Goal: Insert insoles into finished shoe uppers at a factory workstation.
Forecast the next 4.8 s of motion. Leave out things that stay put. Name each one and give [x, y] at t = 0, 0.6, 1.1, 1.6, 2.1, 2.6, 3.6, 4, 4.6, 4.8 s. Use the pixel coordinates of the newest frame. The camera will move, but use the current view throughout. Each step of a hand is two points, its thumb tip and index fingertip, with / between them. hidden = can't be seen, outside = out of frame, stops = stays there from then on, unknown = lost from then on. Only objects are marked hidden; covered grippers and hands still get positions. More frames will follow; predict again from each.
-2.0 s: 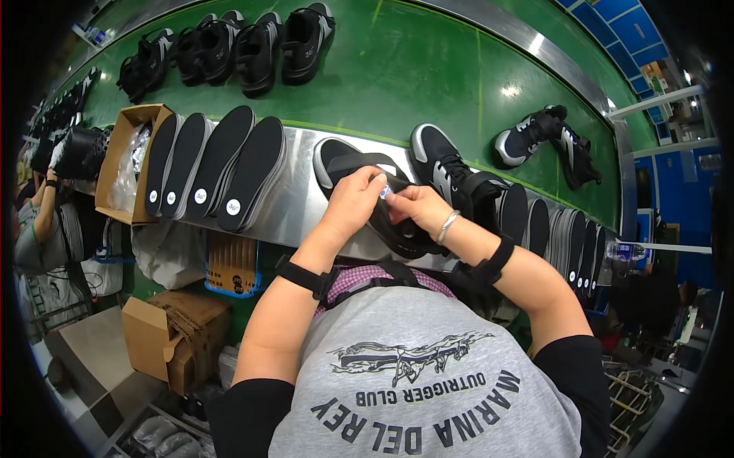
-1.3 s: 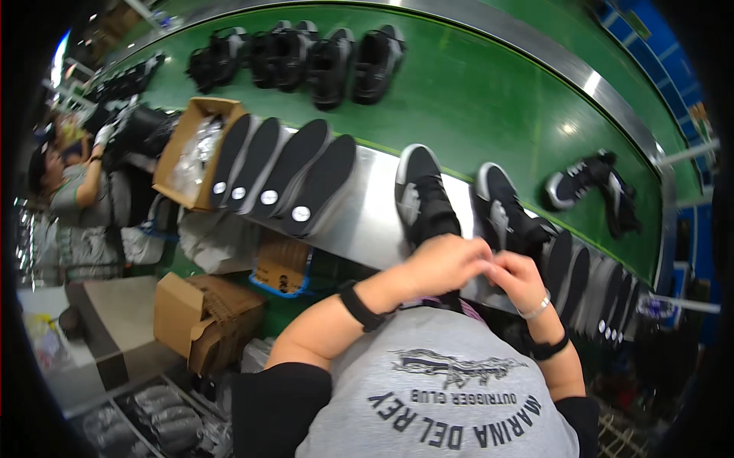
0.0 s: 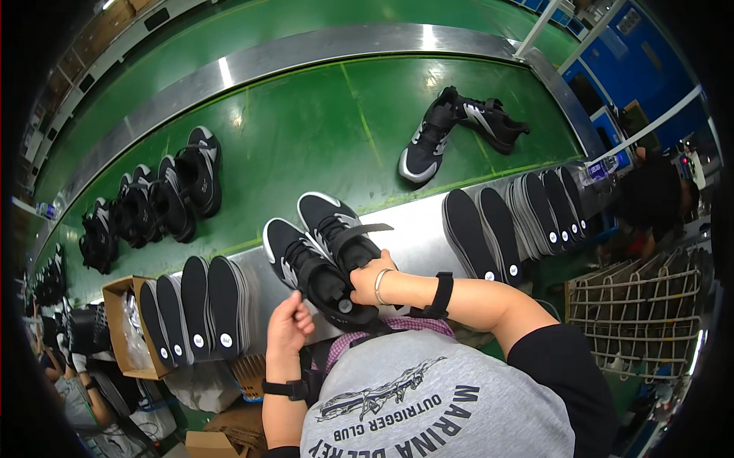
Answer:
black and grey sneaker: [312, 273] [287, 156] [279, 160] stops
black and grey sneaker: [342, 238] [317, 135] [321, 137] [321, 137] [321, 137] [321, 137] [313, 133] [315, 141] [308, 145] [308, 145]
black and grey sneaker: [429, 137] [429, 137] [424, 151] [451, 134] [437, 118] [361, 246] [329, 261] [329, 261] [320, 256] [320, 256]
black and grey sneaker: [491, 121] [491, 121] [491, 121] [479, 111] [475, 104] [403, 224] [398, 238] [398, 238] [400, 237] [404, 240]
left hand: [292, 290]/[296, 308] [316, 289]/[291, 278] [337, 300]/[298, 280] unknown
right hand: [357, 300]/[365, 286] [333, 149]/[336, 148] [441, 125]/[432, 116] [491, 138]/[494, 136] [481, 125]/[482, 124] [416, 270]/[425, 269] [350, 177]/[343, 168] [346, 169]/[344, 157] [427, 256]/[415, 234] [423, 253]/[413, 236]

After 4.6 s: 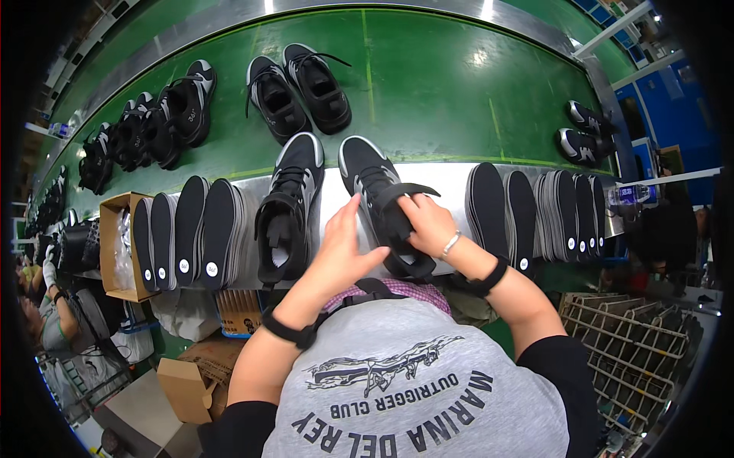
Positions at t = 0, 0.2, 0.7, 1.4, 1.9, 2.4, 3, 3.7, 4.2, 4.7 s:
black insole: hidden hidden hidden hidden [511, 209] [511, 209] [524, 205] [432, 246] [413, 228] [414, 218]
left hand: [379, 246]/[359, 200] [387, 226]/[379, 188] [387, 196]/[385, 196] [383, 186]/[391, 188] [352, 224]/[354, 217] [124, 217]/[109, 220] [379, 191]/[367, 176] [395, 194]/[384, 185] stops
right hand: [410, 231]/[401, 203] [406, 227]/[399, 206] [401, 191]/[395, 186] [404, 258]/[406, 256] [441, 224]/[444, 216] [420, 217]/[424, 202] [517, 222]/[533, 214] [412, 241]/[420, 237] [433, 250]/[434, 244] [421, 239]/[421, 235]

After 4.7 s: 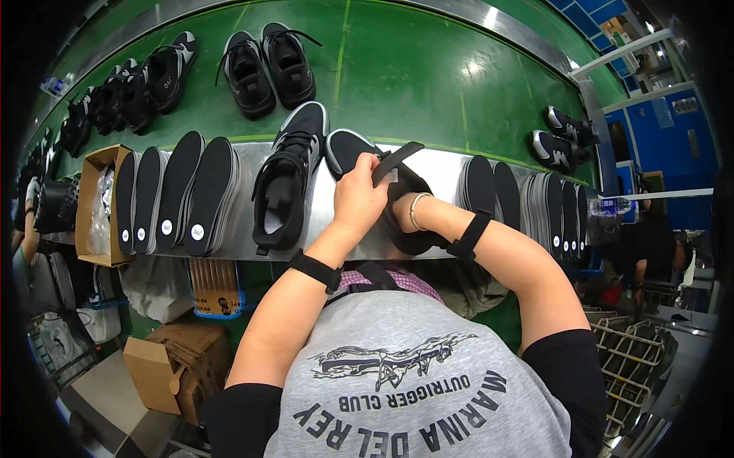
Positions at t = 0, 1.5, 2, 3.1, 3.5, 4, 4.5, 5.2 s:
black and grey sneaker: [288, 175] [312, 183] [313, 200] [327, 199] [320, 193] [324, 197] [323, 195] [331, 195]
black and grey sneaker: [378, 187] [412, 164] stops
black insole: [404, 200] [438, 198] [438, 198] hidden hidden hidden hidden hidden
black insole: [211, 192] [211, 192] [215, 190] [414, 202] [354, 200] [359, 211] [357, 206] [365, 212]
left hand: [386, 174]/[373, 168] [300, 203]/[303, 214] [241, 170]/[258, 182] [329, 167]/[329, 168] [334, 166]/[335, 167] [336, 167]/[336, 168] stops
right hand: [407, 225]/[406, 222] [343, 260]/[352, 241] [364, 262]/[363, 247] [459, 230]/[464, 225] [365, 225]/[368, 214] [388, 229]/[387, 223] [375, 230]/[372, 224] [377, 252]/[374, 224]

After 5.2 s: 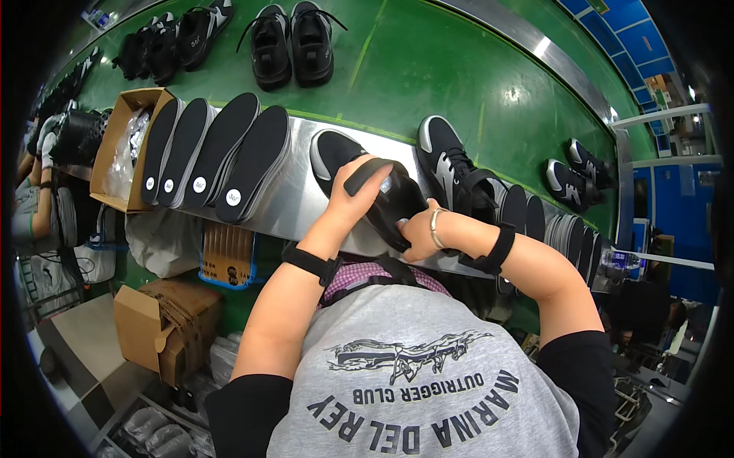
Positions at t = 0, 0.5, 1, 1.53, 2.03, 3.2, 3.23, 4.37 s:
black and grey sneaker: [373, 189] [373, 184] [376, 175] [376, 175] [377, 184] [373, 64] stops
black and grey sneaker: [456, 172] [456, 172] [456, 172] [450, 185] [423, 184] [414, 76] stops
black insole: [397, 213] [387, 221] [381, 220] [375, 219] [376, 220] hidden hidden hidden
left hand: [387, 168]/[387, 169] [388, 164]/[386, 162] [411, 238]/[412, 224] [124, 109]/[100, 114] [377, 239]/[354, 197] [390, 211]/[389, 184] [411, 218]/[418, 185] outside/[236, 457]
right hand: [404, 254]/[404, 227] [411, 196]/[407, 203] [430, 246]/[432, 243] [465, 240]/[465, 233] [414, 268]/[435, 251] [420, 200]/[419, 189] [421, 217]/[422, 207] [408, 260]/[403, 247]

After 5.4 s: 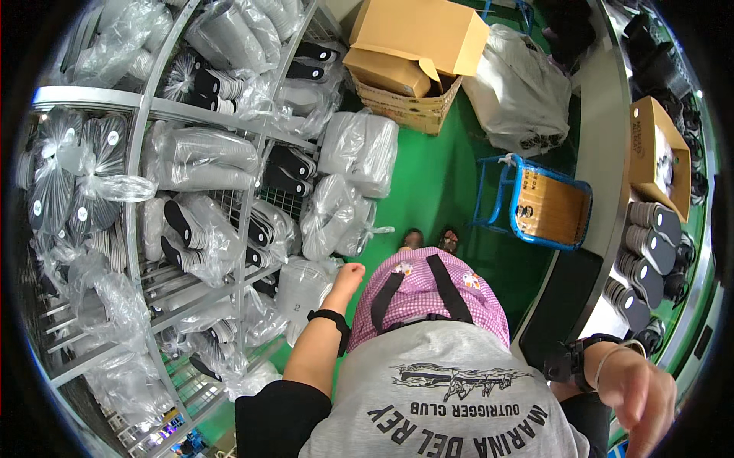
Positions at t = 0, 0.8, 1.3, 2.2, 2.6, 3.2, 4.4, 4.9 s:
stack of black and grey insoles: hidden hidden hidden [289, 127] [286, 127] [293, 131] [423, 205] [422, 203]
left hand: [364, 267]/[365, 268] [318, 143]/[318, 149] [296, 128]/[287, 133] [294, 136]/[287, 143] [296, 135]/[278, 141] [287, 127]/[290, 133] [310, 105]/[311, 122] [311, 104]/[309, 115]

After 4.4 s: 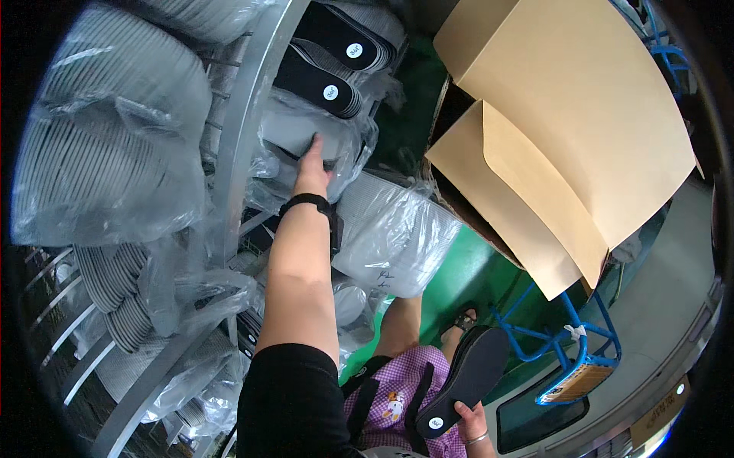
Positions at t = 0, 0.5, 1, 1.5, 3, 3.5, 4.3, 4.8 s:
stack of black and grey insoles: [464, 380] [464, 378] [476, 386] outside outside outside outside outside
stack of black and grey insoles: [300, 135] [307, 134] [309, 212] outside outside outside outside outside
left hand: [314, 132]/[314, 151] [315, 129]/[311, 140] [300, 211]/[311, 201] outside outside outside outside outside
right hand: [456, 404]/[463, 386] [456, 401]/[464, 382] [471, 415]/[475, 393] outside outside outside outside outside

